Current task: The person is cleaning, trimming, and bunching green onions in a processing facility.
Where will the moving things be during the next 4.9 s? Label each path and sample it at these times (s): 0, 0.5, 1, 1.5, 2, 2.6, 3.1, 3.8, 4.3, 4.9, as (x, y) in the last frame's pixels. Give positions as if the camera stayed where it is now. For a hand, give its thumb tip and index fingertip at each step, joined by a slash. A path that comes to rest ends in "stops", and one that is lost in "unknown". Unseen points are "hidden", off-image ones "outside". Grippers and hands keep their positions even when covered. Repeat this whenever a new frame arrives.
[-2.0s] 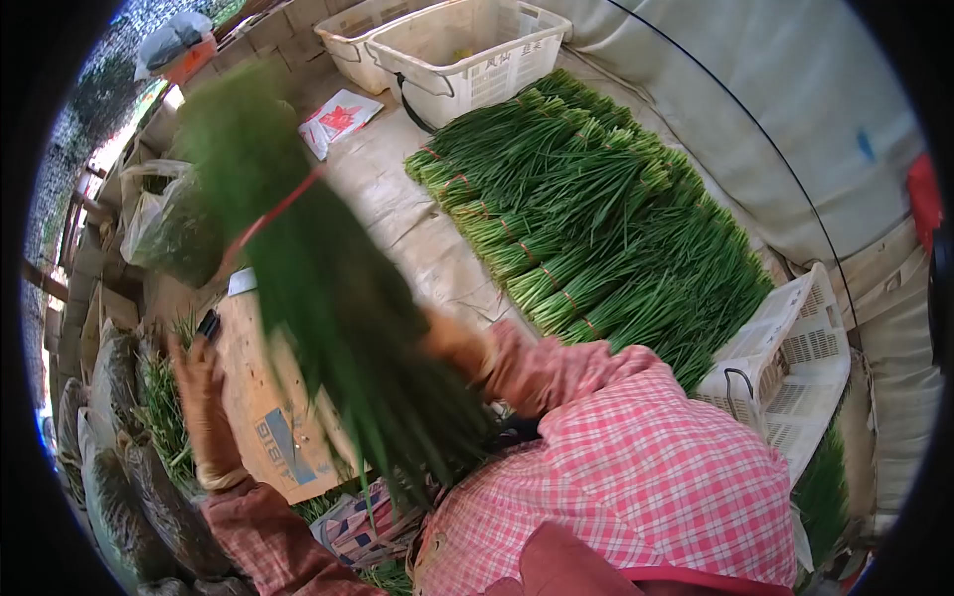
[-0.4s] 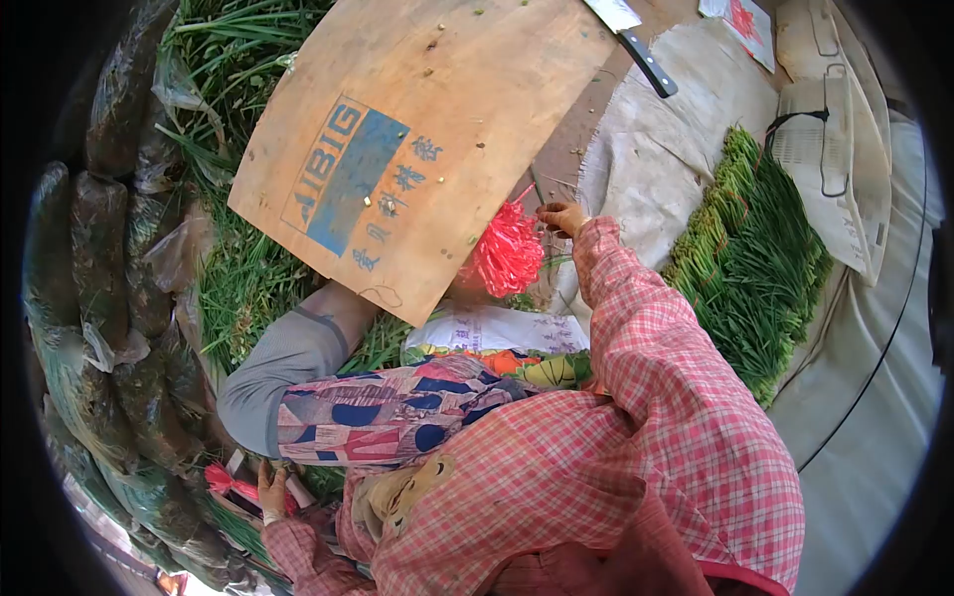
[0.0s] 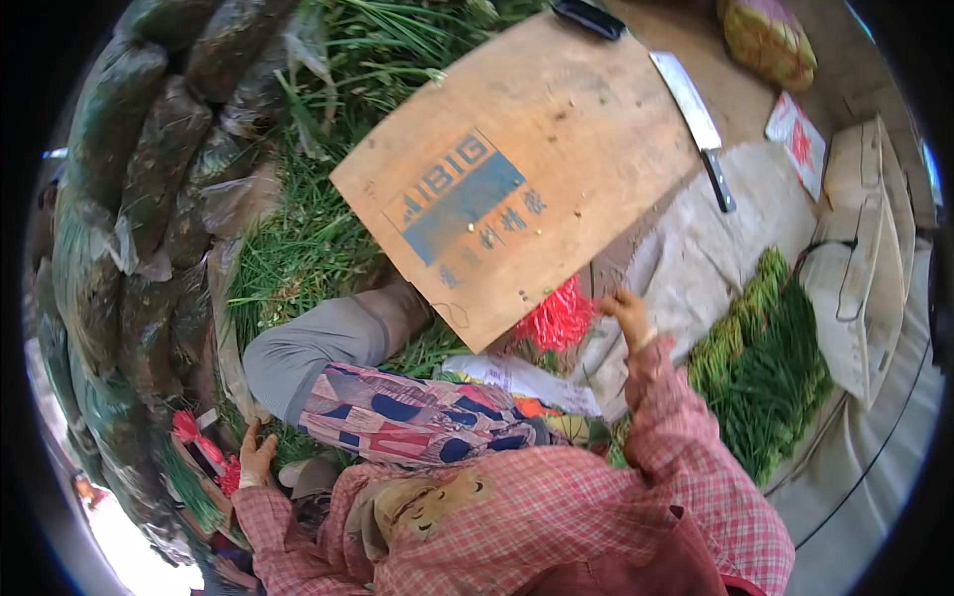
loose bunch of green onions: hidden hidden hidden hidden (258, 361) (256, 362) (258, 369) (268, 390) (260, 400) (221, 455)
strand of red string: (592, 304) (592, 155) hidden hidden hidden hidden hidden hidden hidden hidden
left hand: (271, 436)/(256, 417) (301, 436)/(287, 416) (242, 357)/(241, 350) (278, 381)/(282, 376) (256, 404)/(262, 396) (250, 396)/(260, 392) (254, 400)/(260, 394) (264, 412)/(269, 405) (259, 420)/(260, 416) (235, 505)/(235, 506)
right hand: (602, 300)/(600, 303) (558, 175)/(553, 160) (216, 301)/(214, 299) (295, 385)/(301, 369) (271, 373)/(255, 372) (272, 385)/(265, 384) (266, 395)/(258, 389) (255, 402)/(255, 394) (233, 388)/(234, 390) (238, 361)/(229, 354)

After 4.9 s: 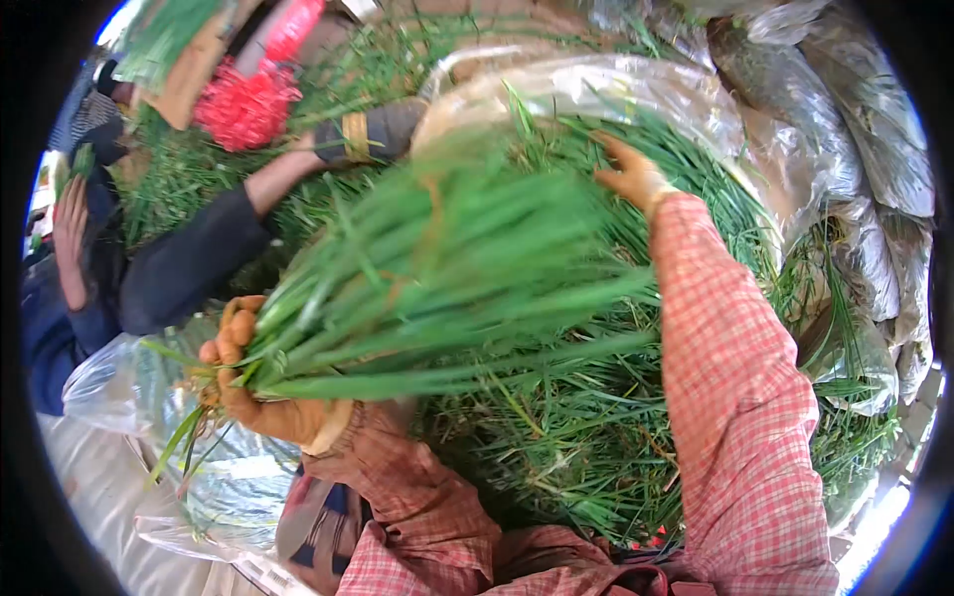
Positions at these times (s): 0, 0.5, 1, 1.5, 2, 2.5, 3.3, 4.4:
loose bunch of green onions: (425, 291) (704, 562) outside outside outside hidden hidden outside
left hand: (225, 353)/(223, 352) outside outside unknown
right hand: (597, 174)/(595, 133) (759, 581)/(668, 593) outside outside outside outside unknown

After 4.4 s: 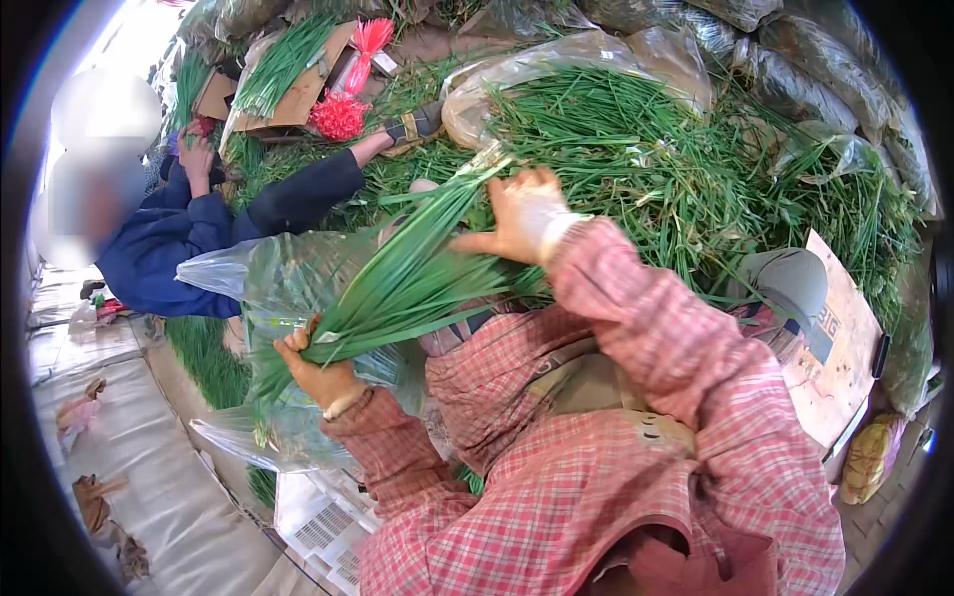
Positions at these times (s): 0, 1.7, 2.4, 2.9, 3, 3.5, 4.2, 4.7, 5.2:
loose bunch of green onions: (395, 283) (432, 312) (423, 324) (440, 323) stops
left hand: (273, 339)/(294, 344) (274, 343)/(298, 363) (272, 366)/(297, 379) (281, 357)/(306, 377) (282, 354)/(307, 375) (286, 354)/(309, 375) (294, 355)/(316, 378) (284, 349)/(309, 372) (285, 348)/(308, 369)
right hand: (472, 236)/(502, 186) (685, 184)/(689, 170) (562, 363)/(557, 356) (677, 230)/(682, 205) (617, 208)/(618, 193) (705, 172)/(716, 159) (566, 256)/(570, 246) (594, 210)/(591, 200) (585, 215)/(584, 216)

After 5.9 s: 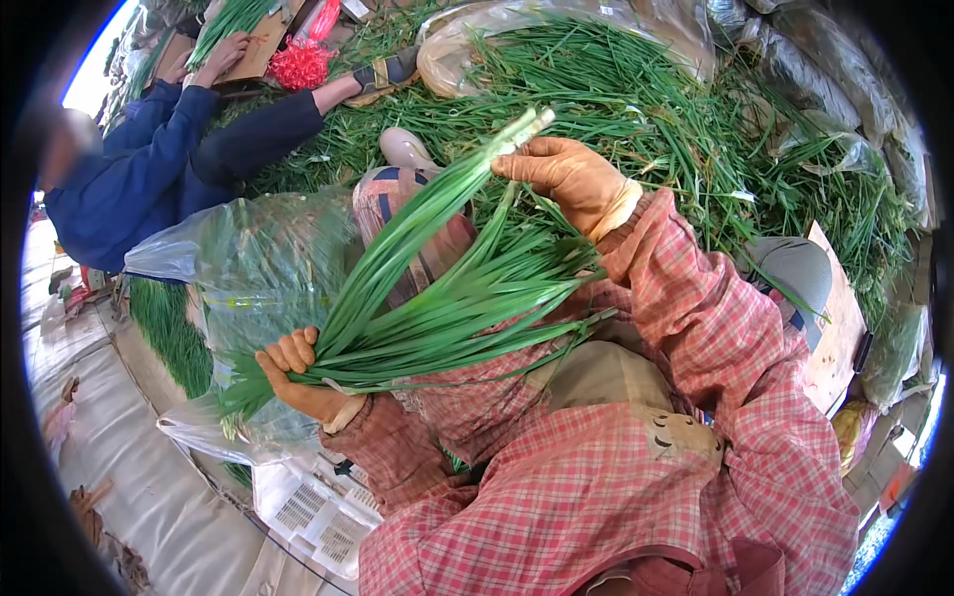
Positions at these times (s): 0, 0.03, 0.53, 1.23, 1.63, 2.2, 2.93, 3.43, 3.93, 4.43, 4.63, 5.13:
loose bunch of green onions: (417, 298) (418, 297) (423, 299) (441, 300) (436, 284) (423, 276) (429, 281) (442, 285) (415, 277) (418, 266) (431, 276) (444, 277)
left hand: (257, 351)/(287, 375) (257, 351)/(287, 375) (254, 353)/(283, 377) (248, 342)/(277, 367) (275, 350)/(297, 367) (311, 364)/(329, 346) (299, 360)/(318, 354) (310, 358)/(326, 349) (323, 358)/(342, 361) (377, 346)/(374, 344) stops
right hand: (500, 163)/(491, 163) (497, 162)/(489, 162) (687, 168)/(692, 163) (556, 232)/(546, 234) (733, 164)/(731, 157) (710, 167)/(704, 170) (568, 215)/(568, 206) (574, 249)/(577, 225) (566, 233)/(572, 201) (562, 202)/(589, 174) (492, 212)/(497, 213) (568, 204)/(566, 206)

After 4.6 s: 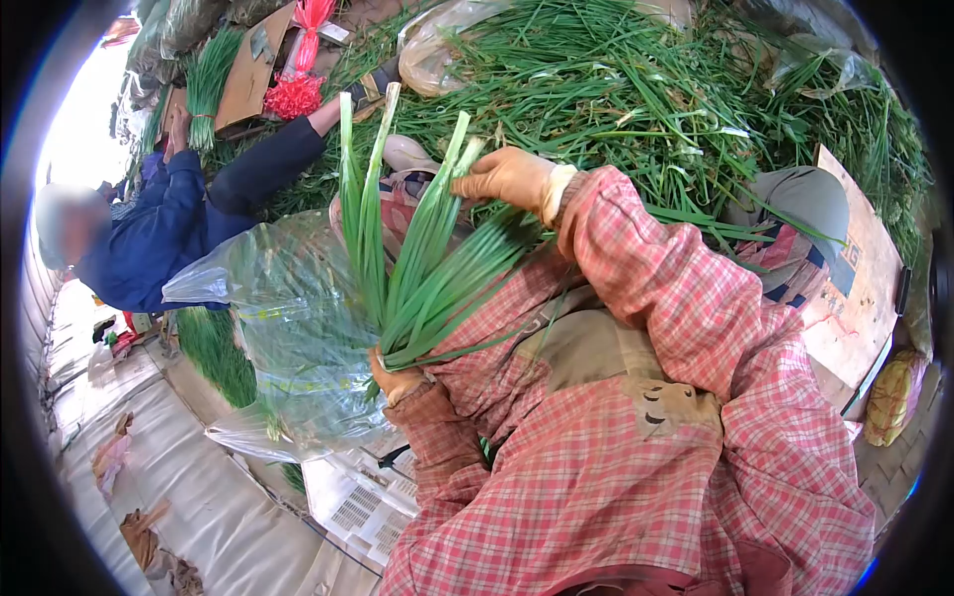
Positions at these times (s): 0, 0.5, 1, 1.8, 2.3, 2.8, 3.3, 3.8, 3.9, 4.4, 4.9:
loose bunch of green onions: (420, 261) (429, 259) (418, 262) (421, 265) (419, 265) (346, 302) (338, 62) (720, 94) (744, 105) (646, 197) (587, 192)
left hand: (384, 337)/(387, 334) (386, 336)/(390, 329) (393, 337)/(396, 331) (382, 339)/(393, 333) (379, 344)/(391, 337) (206, 385)/(234, 383) (497, 418)/(451, 326) (708, 364)/(747, 328) (655, 315)/(656, 224) (517, 144)/(540, 96) (574, 152)/(573, 96)
right hand: (447, 189)/(461, 191) (507, 165)/(516, 168) (465, 189)/(450, 144) (623, 183)/(618, 152) (549, 227)/(542, 234) (713, 103)/(725, 61) (577, 78)/(424, 153) (745, 187)/(693, 135) (763, 221)/(721, 169) (690, 329)/(672, 276) (648, 314)/(659, 222)

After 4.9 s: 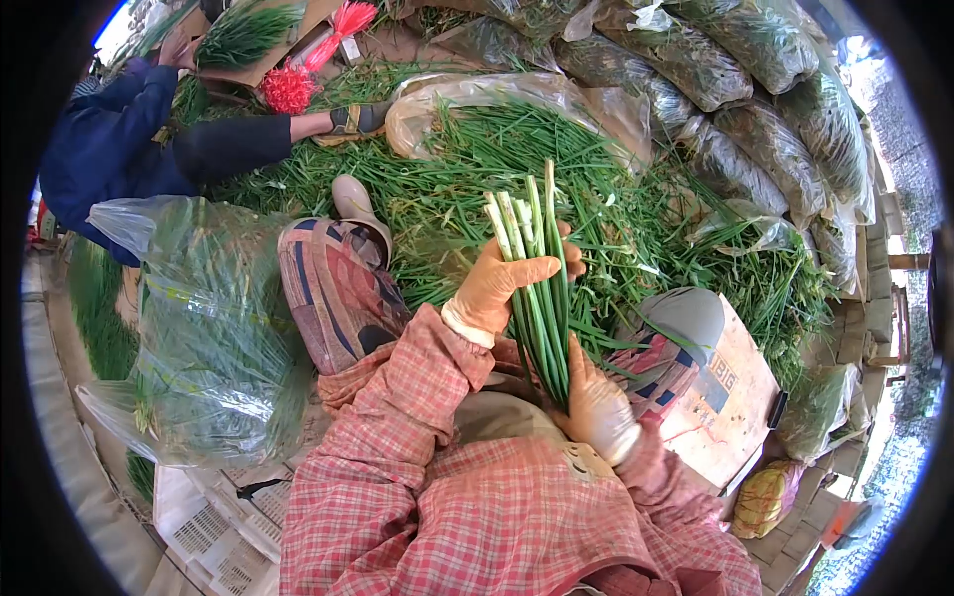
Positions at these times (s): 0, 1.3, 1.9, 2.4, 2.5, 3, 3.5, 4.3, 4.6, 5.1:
loose bunch of green onions: (540, 295) (453, 213) (500, 347) (516, 225) (502, 242) (572, 188) (513, 222) (501, 223) (491, 225) (494, 240)
left hand: (556, 266)/(561, 223) (205, 203)/(214, 189) (336, 286)/(351, 268) (542, 352)/(548, 338) (551, 391)/(571, 382) (522, 364)/(513, 305) (530, 358)/(526, 342) (530, 339)/(521, 319) (523, 344)/(518, 326) (520, 345)/(520, 323)
right hand: (555, 400)/(582, 331) (673, 240)/(661, 228) (586, 221)/(570, 207) (534, 309)/(496, 331) (526, 307)/(482, 323) (551, 305)/(527, 255) (505, 340)/(487, 299) (564, 270)/(558, 253) (502, 311)/(530, 238) (537, 282)/(545, 237)

